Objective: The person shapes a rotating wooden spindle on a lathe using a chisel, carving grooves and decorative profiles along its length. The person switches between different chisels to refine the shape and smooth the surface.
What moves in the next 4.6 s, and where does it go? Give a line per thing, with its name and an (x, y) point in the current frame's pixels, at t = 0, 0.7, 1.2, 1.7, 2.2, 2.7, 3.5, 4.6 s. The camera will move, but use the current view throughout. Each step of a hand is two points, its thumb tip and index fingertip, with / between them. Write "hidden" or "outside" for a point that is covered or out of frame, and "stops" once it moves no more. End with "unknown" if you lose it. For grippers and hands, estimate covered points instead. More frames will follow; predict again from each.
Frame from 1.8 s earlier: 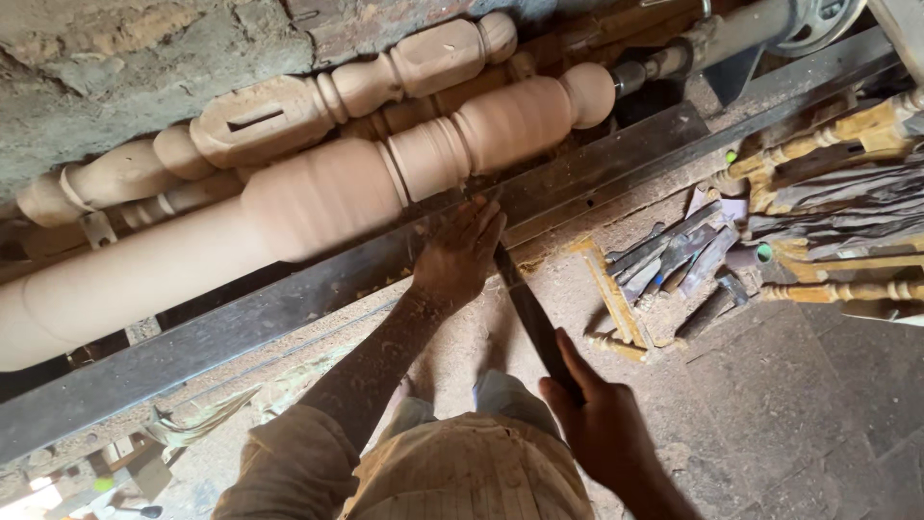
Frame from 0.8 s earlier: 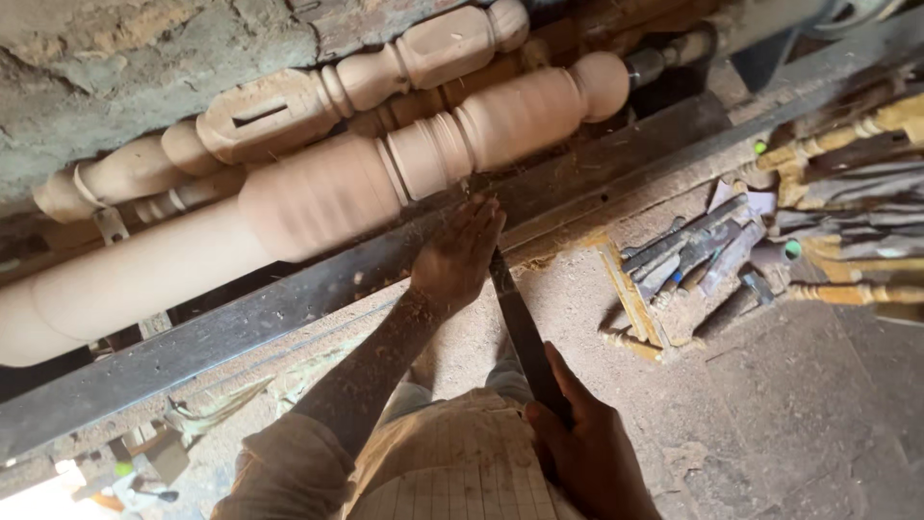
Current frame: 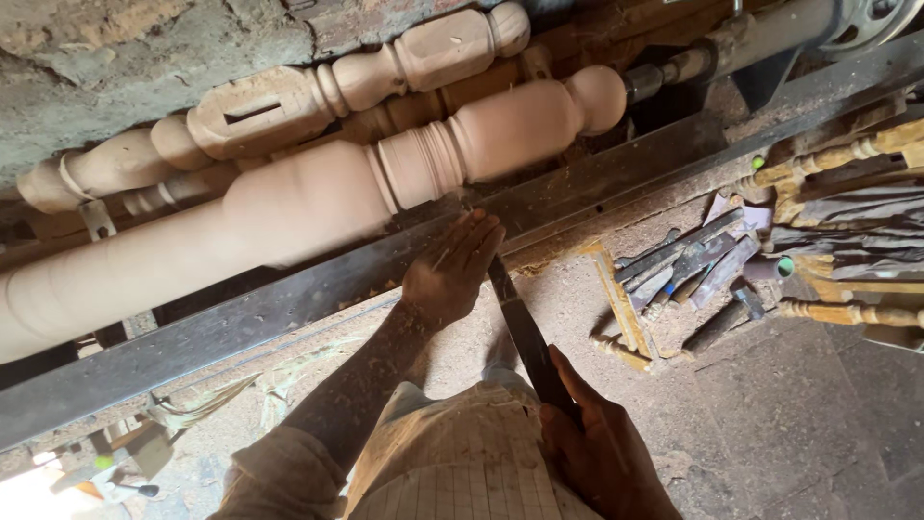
dark flat chisel with narrow tip: (520, 321) (555, 279) (512, 322) (557, 268) (509, 317) (518, 316) (515, 311) (526, 303)
left hand: (474, 258)/(494, 232) (503, 251)/(498, 220) (478, 249)/(498, 224) (497, 236)/(500, 214) (465, 254)/(486, 221) (478, 253)/(499, 225) (478, 251)/(487, 225) (479, 244)/(498, 217)
right hand: (547, 416)/(557, 344) (621, 354)/(597, 295) (530, 411)/(542, 347) (641, 332)/(606, 282) (532, 413)/(541, 347) (545, 406)/(553, 351) (555, 406)/(552, 351) (566, 394)/(563, 333)

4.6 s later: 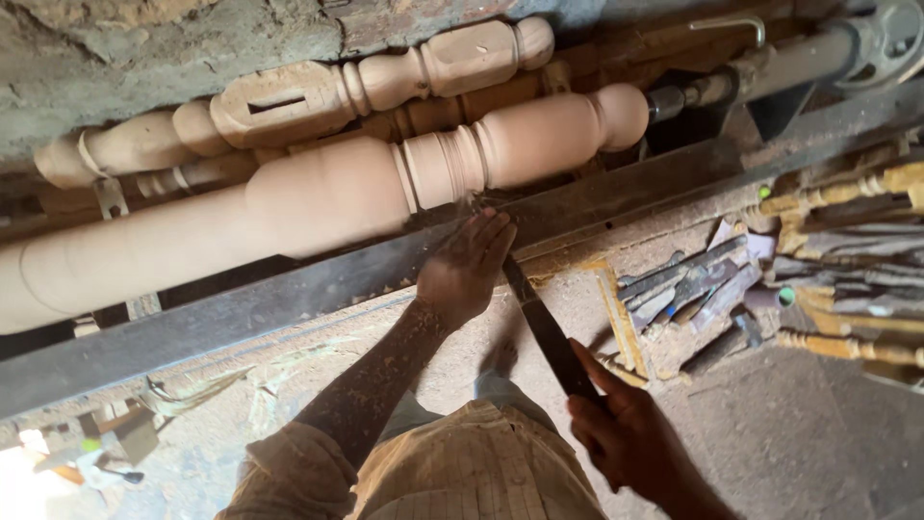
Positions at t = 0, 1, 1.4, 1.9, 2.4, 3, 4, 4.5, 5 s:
dark flat chisel with narrow tip: (536, 312) (522, 313) (529, 310) (527, 302) (534, 300) (522, 302) (528, 295) (524, 300) (523, 290)
left hand: (492, 250)/(512, 225) (495, 259)/(508, 226) (465, 264)/(495, 239) (465, 254)/(482, 236) (457, 233)/(467, 214) (458, 245)/(478, 228) (462, 243)/(479, 222) (471, 247)/(486, 232) (457, 244)/(477, 228)
right hand: (570, 406)/(570, 345) (539, 412)/(552, 353) (580, 404)/(574, 342) (585, 384)/(572, 339) (583, 361)/(566, 306) (578, 387)/(562, 328) (578, 363)/(568, 303) (578, 382)/(569, 326) (585, 360)/(567, 310)

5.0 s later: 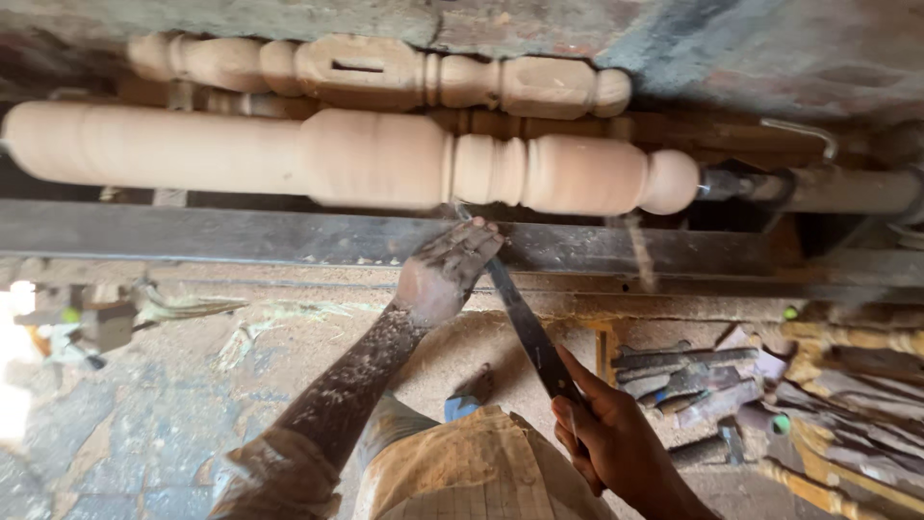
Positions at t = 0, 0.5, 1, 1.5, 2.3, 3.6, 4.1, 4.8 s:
dark flat chisel with narrow tip: (521, 315) (516, 321) (526, 315) (543, 330) (488, 344) (475, 346) (535, 341) (492, 345)
left hand: (475, 250)/(498, 242) (480, 256)/(501, 246) (477, 232)/(493, 227) (502, 253)/(522, 243) (491, 276)/(518, 253) (495, 281)/(521, 258) (496, 269)/(523, 249) (501, 279)/(520, 254)
right hand: (558, 402)/(557, 349) (549, 423)/(551, 370) (564, 396)/(559, 327) (576, 418)/(568, 358) (456, 435)/(497, 385) (438, 432)/(483, 393) (558, 432)/(566, 379) (470, 443)/(504, 391)

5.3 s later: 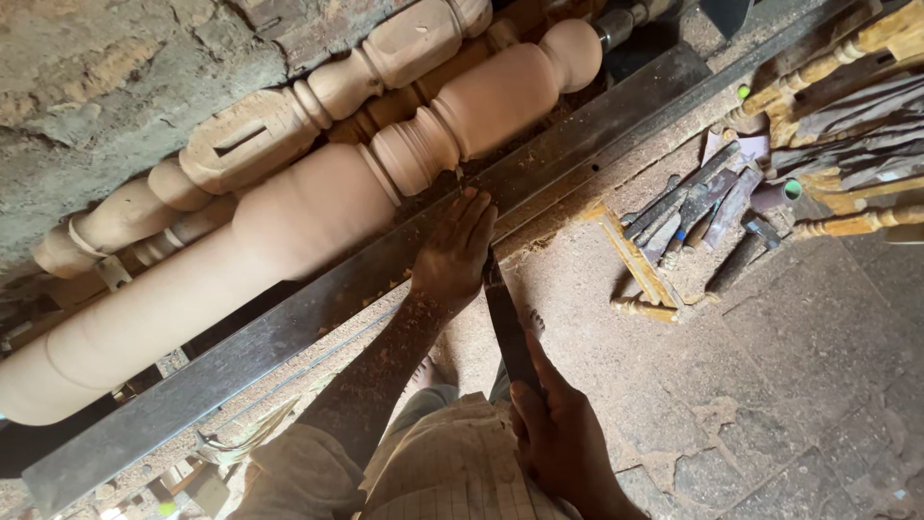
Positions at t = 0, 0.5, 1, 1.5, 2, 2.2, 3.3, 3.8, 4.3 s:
dark flat chisel with narrow tip: (502, 312) (499, 308) (496, 306) (496, 301) (509, 301) (521, 306) (538, 269) (563, 246) (548, 261)
left hand: (481, 235)/(491, 207) (479, 237)/(489, 206) (483, 228)/(491, 200) (488, 228)/(489, 193) (495, 220)/(493, 187) (487, 237)/(499, 209) (472, 227)/(486, 199) (474, 223)/(482, 190) (482, 222)/(482, 191)
right hand: (516, 392)/(529, 329) (510, 391)/(523, 328) (498, 378)/(517, 325) (503, 374)/(516, 317) (524, 367)/(526, 306) (545, 388)/(546, 321) (588, 338)/(571, 283) (619, 296)/(595, 249) (607, 310)/(588, 252)

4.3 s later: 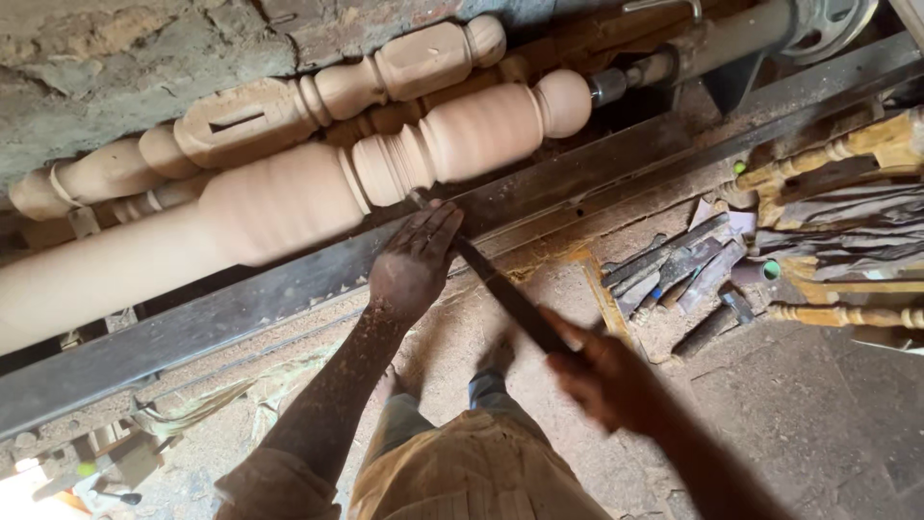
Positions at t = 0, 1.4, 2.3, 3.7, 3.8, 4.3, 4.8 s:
dark flat chisel with narrow tip: (507, 295) (516, 284) (469, 322) (466, 324) (460, 323) (483, 309) (495, 297)
left hand: (453, 244)/(458, 215) (463, 228)/(468, 201) (446, 244)/(455, 219) (437, 248)/(459, 222) (441, 250)/(457, 225) (434, 244)/(461, 217) (463, 240)/(461, 218)
right hand: (550, 354)/(546, 293) (580, 338)/(562, 275) (465, 387)/(490, 327) (465, 407)/(493, 342) (463, 404)/(494, 337) (510, 391)/(519, 321) (533, 378)/(523, 306)

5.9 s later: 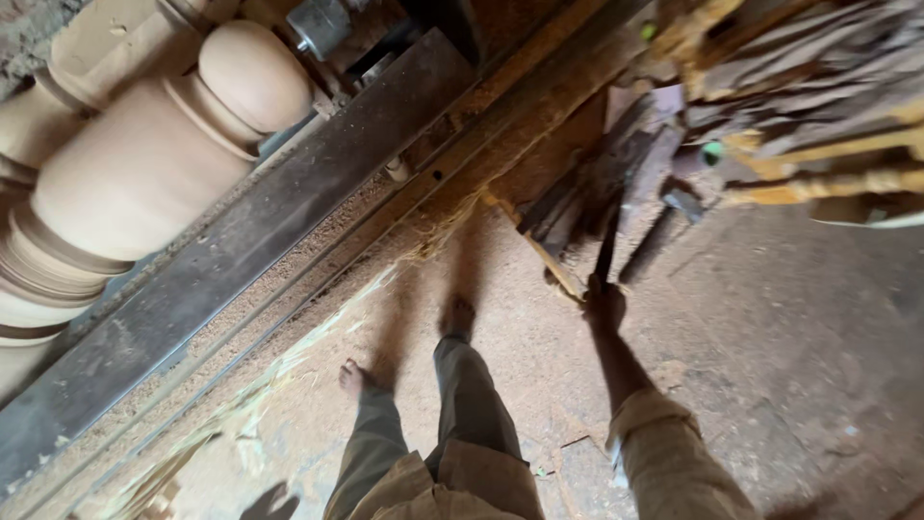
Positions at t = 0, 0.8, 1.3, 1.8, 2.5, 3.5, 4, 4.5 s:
dark flat chisel with narrow tip: (609, 243) (584, 271) (568, 288) stops
long flat chisel with rounded tip: hidden hidden (610, 181) (475, 309) (349, 388) (377, 366) (390, 347) (341, 393)
left hand: (316, 468)/(299, 447) (342, 464)/(322, 445) (339, 487)/(321, 466) (316, 429)/(279, 393) (227, 325)/(227, 296) (249, 319)/(234, 281) (267, 328)/(229, 283) (228, 326)/(220, 295)
right hand: (584, 256)/(584, 278) (526, 203)/(536, 213) (560, 203)/(568, 208) (509, 448)/(508, 451) outside/(377, 495) outside/(414, 470) outside/(453, 438) outside/(362, 507)

